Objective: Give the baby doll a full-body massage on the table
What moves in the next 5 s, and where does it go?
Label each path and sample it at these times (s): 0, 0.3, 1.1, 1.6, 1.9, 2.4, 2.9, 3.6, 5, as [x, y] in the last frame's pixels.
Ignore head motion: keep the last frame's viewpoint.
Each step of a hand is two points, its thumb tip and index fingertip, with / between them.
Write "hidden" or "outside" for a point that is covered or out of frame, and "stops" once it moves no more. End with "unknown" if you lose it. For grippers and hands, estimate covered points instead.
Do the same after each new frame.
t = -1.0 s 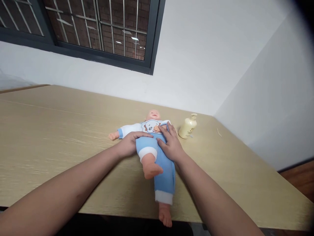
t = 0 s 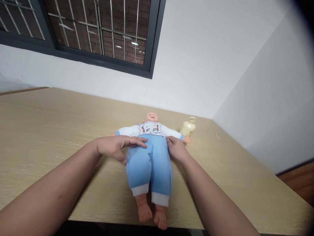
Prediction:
baby doll in blue overalls: [151, 146] [144, 143] stops
left hand: [126, 164]/[146, 148] [135, 129]/[132, 133] [142, 138]/[140, 126] [142, 138]/[143, 130] [140, 137]/[133, 126] [141, 138]/[144, 129] [140, 137]/[143, 129] [139, 137]/[134, 124] [139, 137]/[132, 125]
right hand: [168, 140]/[163, 141] [157, 157]/[156, 135] [159, 146]/[153, 133] [157, 151]/[149, 136] [141, 187]/[123, 170] [151, 148]/[149, 138] [150, 152]/[144, 143] [144, 177]/[132, 169] [141, 182]/[122, 175]

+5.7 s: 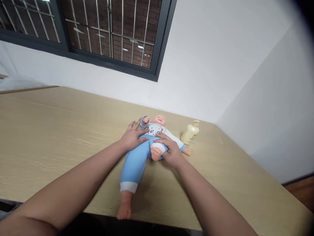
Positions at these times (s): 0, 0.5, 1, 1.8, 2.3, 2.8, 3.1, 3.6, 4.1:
left hand: [148, 138]/[149, 130] [145, 136]/[137, 126] [147, 137]/[149, 131] [145, 138]/[140, 124] [146, 137]/[145, 127] [148, 138]/[150, 129] [145, 137]/[136, 122] [147, 139]/[150, 129] [149, 139]/[149, 129]
right hand: [159, 150]/[154, 142] [148, 186]/[133, 174] [164, 147]/[159, 138] [146, 179]/[134, 166] [148, 162]/[145, 154] [154, 152]/[152, 144] [137, 193]/[133, 182] [146, 165]/[145, 160] [151, 158]/[149, 154]

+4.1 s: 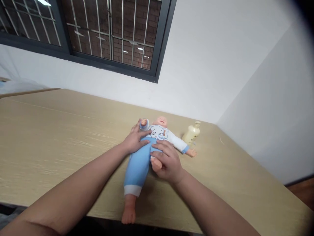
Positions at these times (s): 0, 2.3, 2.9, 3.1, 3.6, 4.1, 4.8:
baby doll in blue overalls: [150, 145] [150, 147] [152, 154] [152, 154] [153, 153] [153, 159] [153, 160]
right hand: [152, 160]/[150, 156] [173, 140]/[161, 137] [163, 143]/[160, 140] [163, 143]/[161, 141] [165, 143]/[168, 144] [159, 150]/[160, 157] [159, 146]/[161, 152]

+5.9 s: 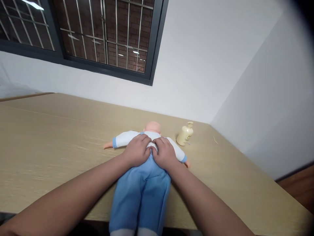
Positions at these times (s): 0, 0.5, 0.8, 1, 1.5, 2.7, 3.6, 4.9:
baby doll in blue overalls: [147, 164] [147, 162] [148, 162] [148, 161] [148, 161] [148, 158] [152, 143] [177, 166]
left hand: [150, 147]/[152, 144] [150, 141]/[149, 145] [150, 142]/[151, 141] [151, 142]/[150, 145] [152, 142]/[152, 139] [145, 136]/[146, 130] [153, 135]/[152, 123] [165, 169]/[172, 167]
right hand: [153, 146]/[153, 144] [154, 143]/[154, 145] [155, 143]/[153, 140] [155, 143]/[154, 146] [154, 143]/[153, 138] [162, 140]/[163, 134] [167, 137]/[173, 127] unknown

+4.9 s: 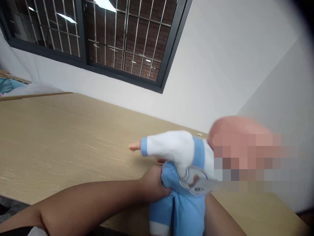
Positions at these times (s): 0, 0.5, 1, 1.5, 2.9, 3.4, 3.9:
baby doll in blue overalls: [185, 180] [190, 220] [193, 227] outside [180, 212] [177, 196] [184, 217]

